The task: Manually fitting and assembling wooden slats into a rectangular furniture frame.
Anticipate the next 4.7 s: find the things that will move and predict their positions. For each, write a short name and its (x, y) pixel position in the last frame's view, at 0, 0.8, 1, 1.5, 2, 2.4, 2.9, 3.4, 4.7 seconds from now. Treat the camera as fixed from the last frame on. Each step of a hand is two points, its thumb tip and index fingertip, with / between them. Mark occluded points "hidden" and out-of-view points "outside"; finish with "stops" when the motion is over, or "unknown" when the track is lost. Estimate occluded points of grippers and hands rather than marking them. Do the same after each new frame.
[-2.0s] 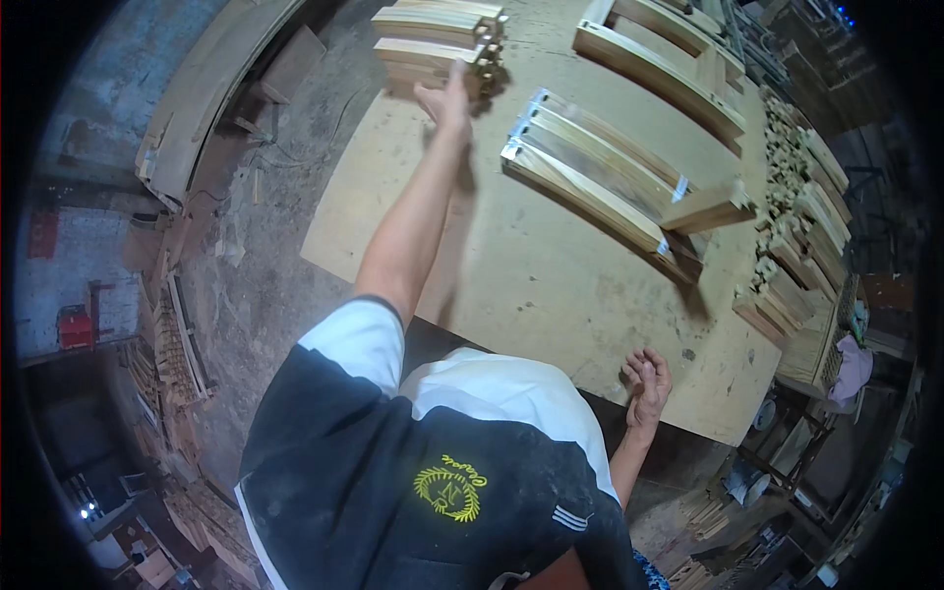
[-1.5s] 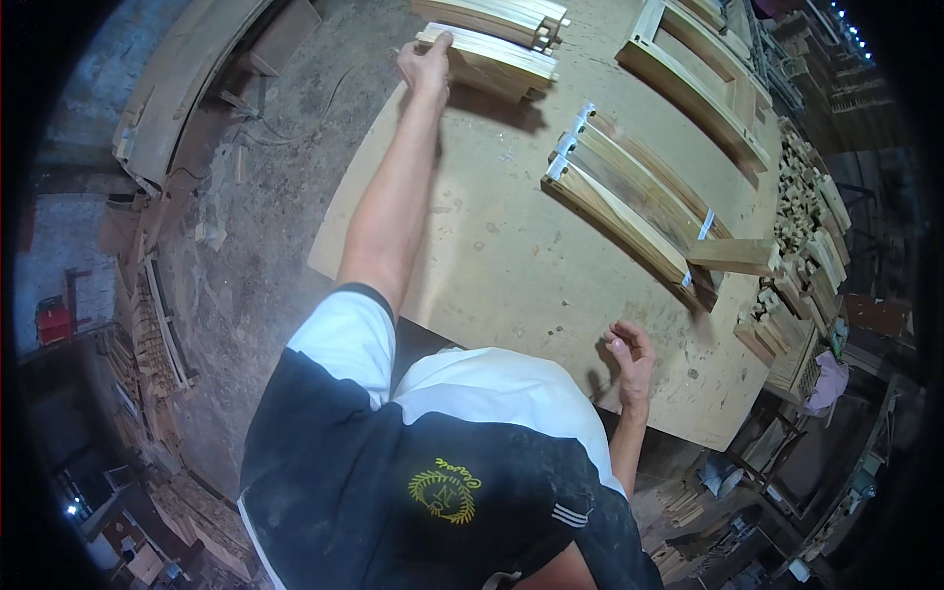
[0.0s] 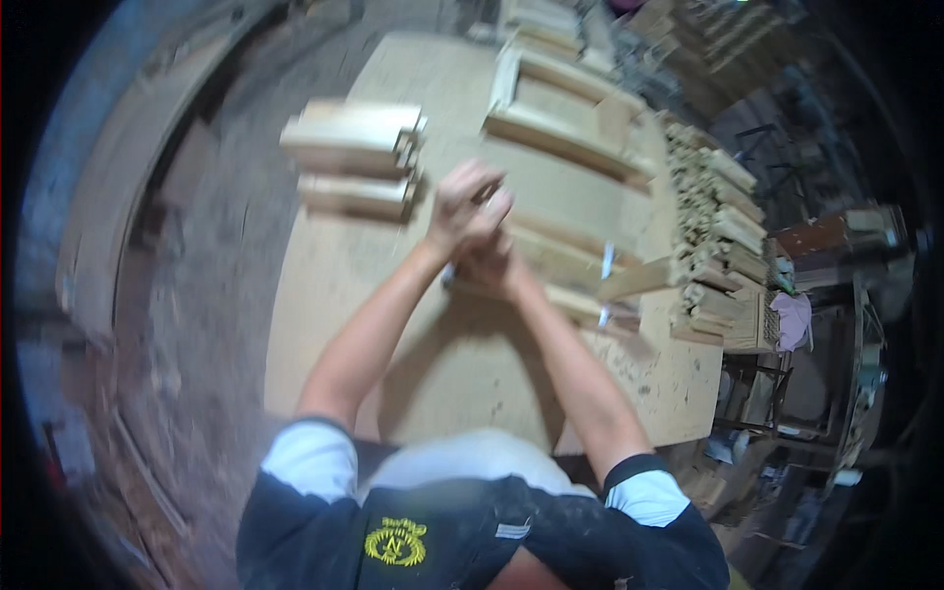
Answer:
long mortised wooden rail: (558, 304) (537, 336) (568, 319) (610, 212) (593, 220) (595, 204) (572, 183) (585, 128) (585, 128)
short tenoned wooden slat: (642, 277) (642, 277) (642, 277) (642, 277) (642, 277) (642, 277) (628, 277) (613, 265) (645, 129)
left hand: (507, 196)/(501, 179) (423, 279)/(429, 305) (439, 253)/(440, 252) (480, 151)/(485, 134) (463, 177)/(477, 152) (657, 247)/(659, 178) (650, 272)/(624, 215) (728, 223)/(716, 164) (612, 224)/(617, 160)
right hand: (461, 258)/(477, 212) (647, 361)/(635, 366) (699, 355)/(695, 352) (736, 274)/(742, 270) (729, 275)/(725, 267) (728, 264)/(725, 255) (628, 282)/(648, 260) (629, 284)/(645, 259) (654, 351)/(656, 348)

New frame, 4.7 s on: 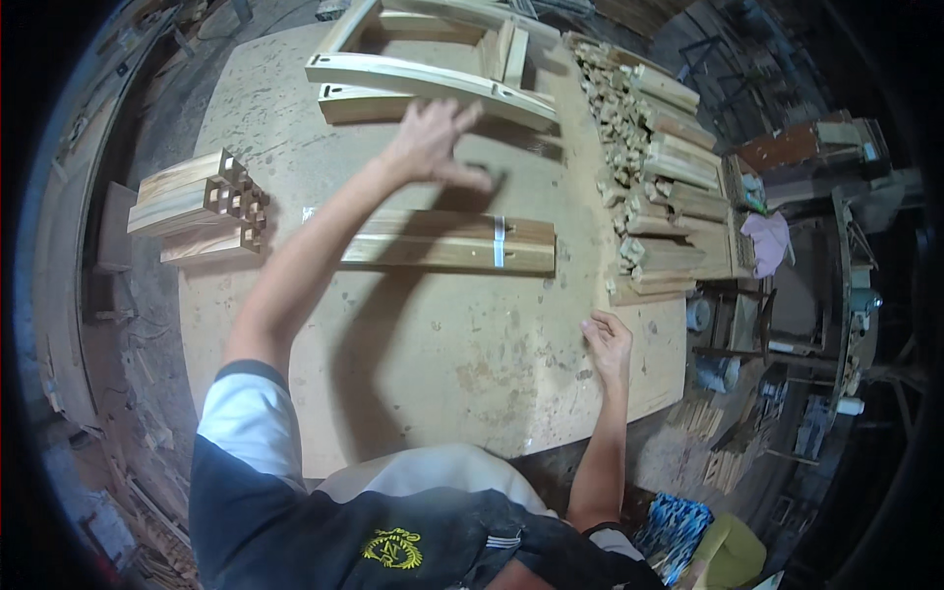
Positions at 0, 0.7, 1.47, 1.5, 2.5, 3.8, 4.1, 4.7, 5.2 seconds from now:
long mortised wooden rail: (431, 255) (450, 376) (445, 384) (447, 384) (410, 386) stops
long mortised wooden rail: (431, 227) (451, 346) (447, 355) (450, 354) (403, 362) stops
short tenoned wooden slat: (649, 294) (638, 294) (675, 313) (680, 318) (576, 384) (510, 423) stops
short tenoned wooden slat: hidden hidden hidden hidden hidden (170, 204) (170, 204) (173, 220) (259, 357)
left hand: (483, 189)/(475, 105) (452, 385)/(454, 322) (455, 399)/(449, 333) (456, 399)/(450, 333) (603, 337)/(579, 320) (405, 444)/(357, 405) (309, 438)/(275, 419) (255, 442)/(239, 431) (233, 382)/(230, 360)
right hand: (584, 323)/(590, 315) (656, 265)/(652, 272) (660, 306)/(658, 286) (661, 320)/(658, 298) (547, 382)/(550, 356) (464, 434)/(468, 421) (277, 314)/(271, 279) (226, 226)/(230, 197) (287, 395)/(288, 329)

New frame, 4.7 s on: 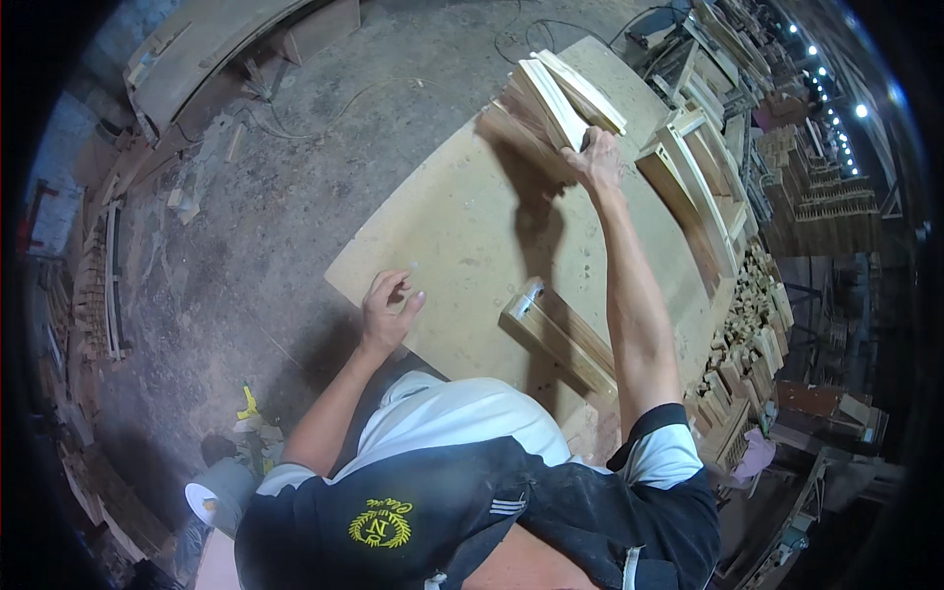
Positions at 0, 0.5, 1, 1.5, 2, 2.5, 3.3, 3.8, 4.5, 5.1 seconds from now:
long mortised wooden rail: (561, 354) (561, 354) (561, 354) (561, 354) (561, 354) (561, 354) (561, 354) (561, 354) (634, 302) (733, 151)
long mortised wooden rail: (578, 332) (578, 332) (578, 332) (578, 332) (580, 340) (658, 327) (638, 360) (643, 339) (633, 362) (717, 198)
short tenoned wooden slat: (656, 415) (656, 415) (656, 415) (656, 415) (656, 415) (656, 415) (656, 415) (656, 415) (694, 391) (759, 212)
short tenoned wooden slat: (552, 103) (621, 257) (597, 273) (572, 315) (566, 317) (566, 317) (566, 317) (587, 294) (615, 263) (705, 128)
left hand: (420, 294)/(409, 272) (510, 239)/(511, 224) (616, 287)/(605, 264) (584, 334)/(580, 291) (535, 256)/(519, 278) (571, 256)/(589, 249) (567, 279)/(584, 247) (647, 378)/(641, 314) (607, 352)/(633, 329) (703, 238)/(739, 206)
right hand: (569, 151)/(587, 141) (570, 291)/(587, 255) (532, 317)/(555, 290) (521, 324)/(550, 299) (654, 426)/(655, 423) (734, 429)/(723, 410) (709, 436)/(716, 422) (708, 420)/(712, 404) (698, 461)/(718, 442) (777, 551)/(799, 499)

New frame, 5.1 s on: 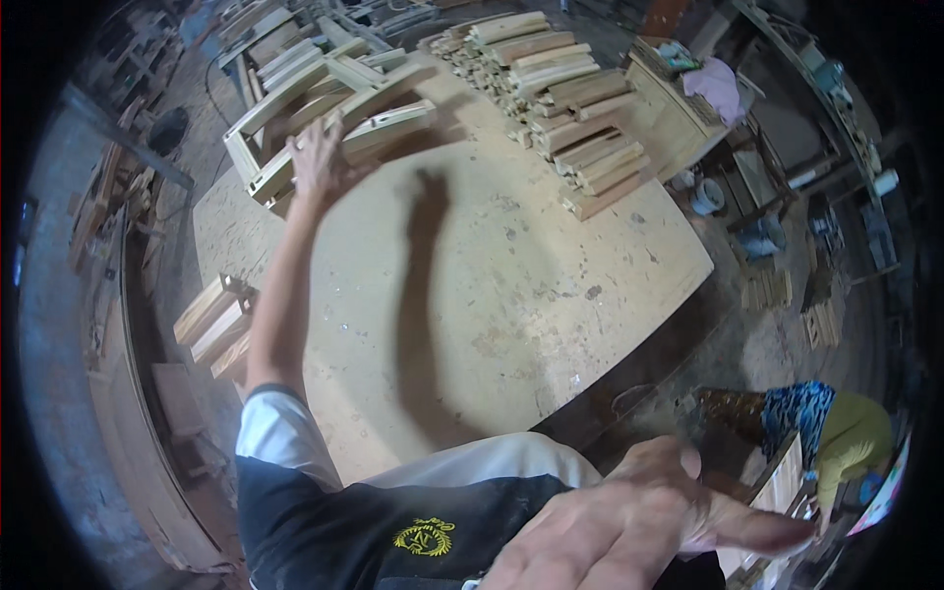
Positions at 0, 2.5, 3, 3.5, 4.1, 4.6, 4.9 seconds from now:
long mortised wooden rail: (339, 125) hidden hidden hidden (249, 115) stops
left hand: (374, 163)/(338, 109) (581, 383)/(583, 377) (567, 341)/(564, 334) (597, 398)/(593, 383) (494, 342)/(496, 304) (487, 287)/(467, 233) (489, 288)/(469, 235)

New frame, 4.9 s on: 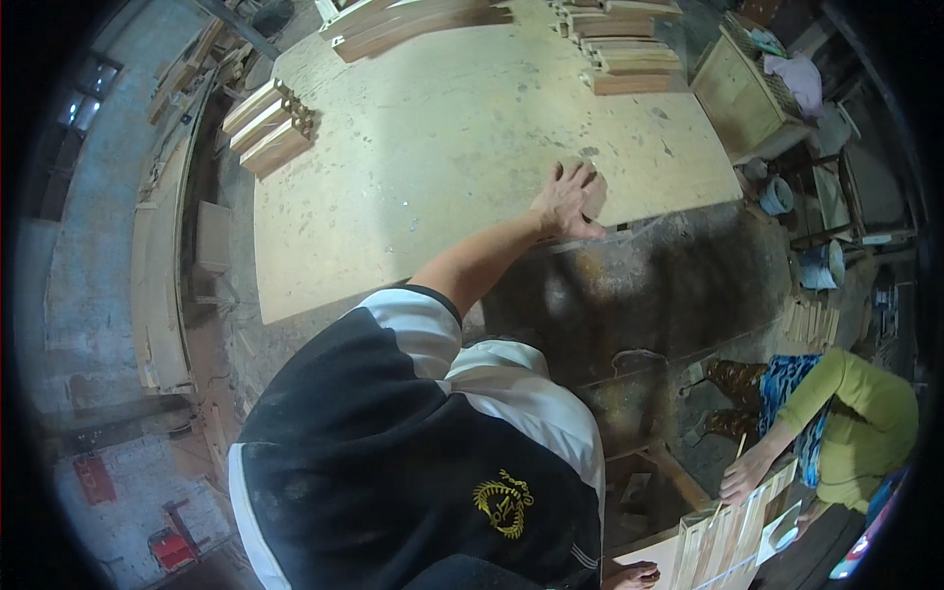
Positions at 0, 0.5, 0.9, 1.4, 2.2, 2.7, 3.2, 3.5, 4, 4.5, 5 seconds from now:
batch of glued wooden rails: (730, 538) (730, 538) (730, 538) (730, 538) (730, 538) (730, 538) (730, 538) (730, 538) (730, 538) (730, 538) (646, 486)
left hand: (599, 234)/(598, 176) (609, 238)/(609, 178) (574, 222)/(573, 166) (437, 162)/(439, 119) (474, 216)/(488, 180) (551, 295)/(562, 292) (499, 269)/(500, 265) (475, 307)/(481, 295) (536, 306)/(541, 300) (739, 355)/(738, 361) (723, 416)/(723, 427)
right hand: (649, 557)/(659, 570) (666, 542)/(669, 548) (631, 546)/(635, 550) (559, 519)/(570, 533) (553, 508)/(565, 524) (548, 514)/(557, 531) (550, 512)/(560, 528) (553, 511)/(562, 528) (549, 513)/(558, 529) (566, 528)/(566, 531) (559, 530)/(567, 531)

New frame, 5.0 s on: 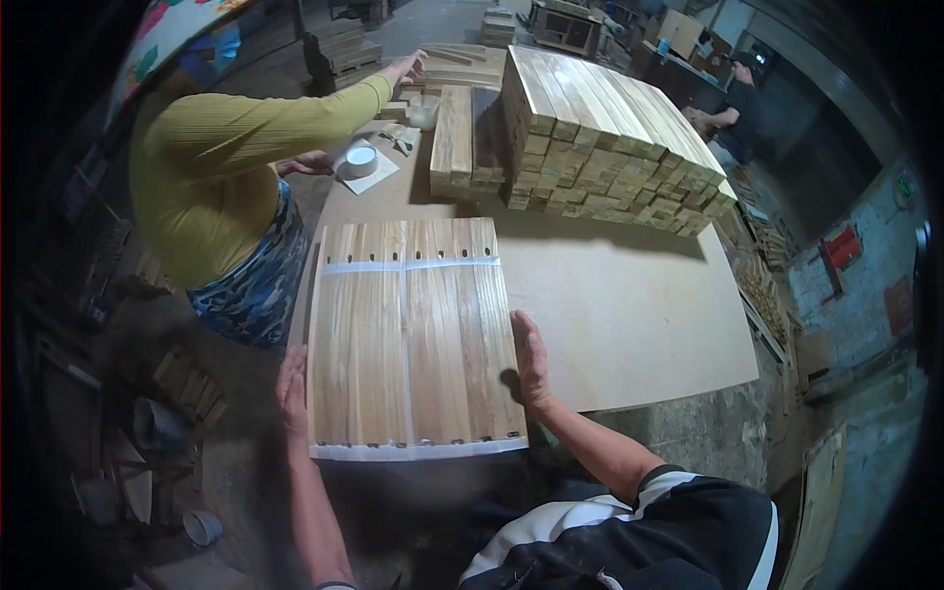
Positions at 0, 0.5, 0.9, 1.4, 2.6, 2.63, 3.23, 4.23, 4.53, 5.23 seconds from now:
batch of glued wooden rails: (410, 336) (383, 397) (370, 529) (422, 552) outside stops
long mortised wooden rail: hidden hidden hidden hidden (439, 564) (439, 564) (438, 520) (427, 554) (426, 552) (464, 573)
long mortised wooden rail: hidden hidden hidden hidden (435, 584) (435, 584) (434, 557) (421, 585) (415, 584) outside
short tenoned wooden slat: hidden hidden hidden hidden (215, 567) (215, 567) (215, 567) (210, 555) (232, 543) outside
left hand: (294, 376)/(296, 350) (341, 471)/(325, 443) outside outside outside outside (588, 529)/(575, 522) (423, 531)/(435, 587) (425, 530)/(439, 586) outside
right hand: (531, 335)/(515, 315) (517, 318)/(491, 312) (357, 352)/(335, 358) (323, 457)/(322, 470) (277, 551)/(292, 543) (276, 553)/(287, 544) (317, 510)/(313, 500) (249, 578)/(232, 550) (256, 516)/(259, 521) (283, 568)/(299, 577)

